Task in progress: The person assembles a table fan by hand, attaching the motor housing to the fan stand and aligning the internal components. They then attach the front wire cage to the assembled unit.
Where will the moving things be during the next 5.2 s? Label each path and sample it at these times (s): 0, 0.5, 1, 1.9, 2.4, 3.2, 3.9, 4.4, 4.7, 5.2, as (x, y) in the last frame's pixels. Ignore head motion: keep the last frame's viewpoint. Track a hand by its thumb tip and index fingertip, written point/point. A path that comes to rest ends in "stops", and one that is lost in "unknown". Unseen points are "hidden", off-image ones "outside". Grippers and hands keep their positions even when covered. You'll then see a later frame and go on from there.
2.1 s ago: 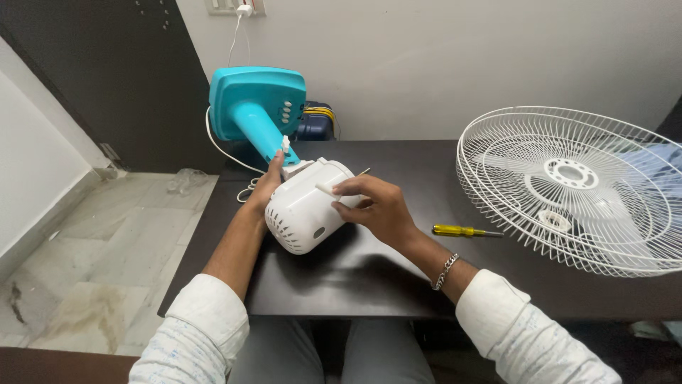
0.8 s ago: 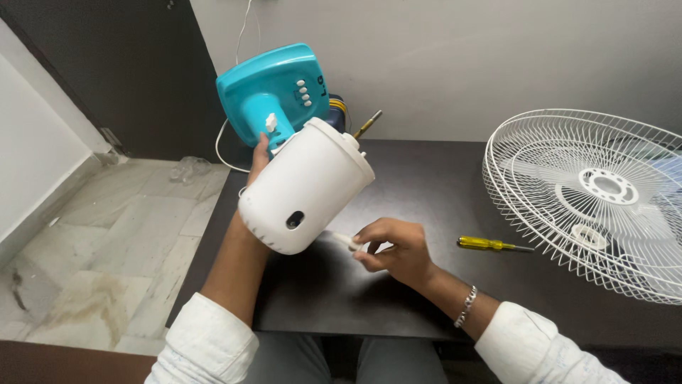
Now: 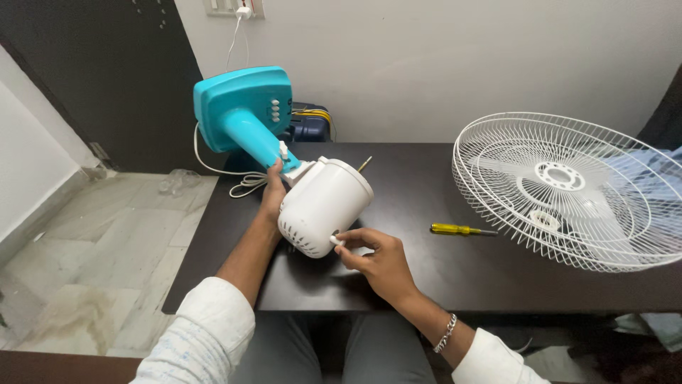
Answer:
teal table fan with white motor housing: (281, 160) (286, 163) (287, 162) (280, 165) (281, 165) (282, 164) (279, 159) (249, 156) stops
small white plastic oscillation knob: (337, 241) (343, 245) (344, 245) (339, 248) (339, 250) (341, 248) (337, 244) (309, 248) (284, 241) (285, 237)
left hand: (276, 160)/(304, 163) (281, 163)/(307, 166) (284, 162)/(311, 167) (278, 166)/(304, 164) (279, 167)/(303, 165) (282, 166)/(303, 165) (274, 163)/(305, 162) (231, 163)/(268, 151) (223, 162)/(267, 146) (224, 164)/(265, 152)
right hand: (340, 250)/(337, 238) (347, 256)/(348, 244) (345, 256)/(347, 243) (344, 264)/(343, 252) (343, 263)/(343, 250) (346, 261)/(345, 248) (343, 259)/(340, 247) (319, 264)/(318, 247) (295, 257)/(291, 241) (293, 251)/(287, 235)

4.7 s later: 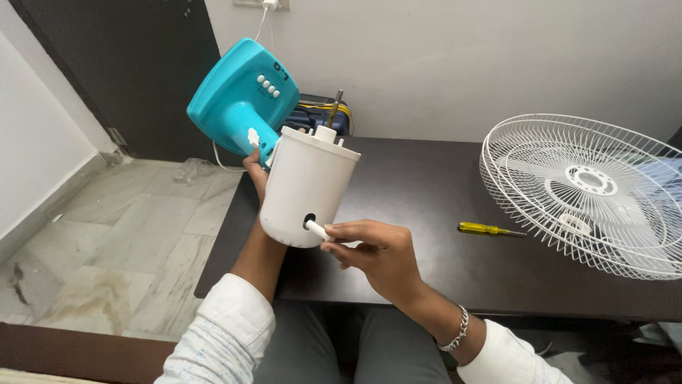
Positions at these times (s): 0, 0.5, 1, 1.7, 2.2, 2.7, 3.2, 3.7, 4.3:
teal table fan with white motor housing: (273, 145) (275, 147) (279, 149) (306, 159) (314, 158) stops
small white plastic oscillation knob: (319, 230) (319, 227) (327, 225) (367, 243) (375, 243) (374, 245) stops
left hand: (254, 149)/(298, 137) (254, 151)/(294, 142) (259, 151)/(299, 143) (304, 160)/(330, 162) (317, 161)/(334, 163) stops
right hand: (330, 247)/(326, 231) (327, 241)/(322, 225) (333, 235)/(330, 219) (373, 257)/(374, 240) (378, 251)/(376, 235) (375, 260)/(375, 241) (375, 259)/(377, 240) (374, 258)/(377, 244) (371, 266)/(380, 246)

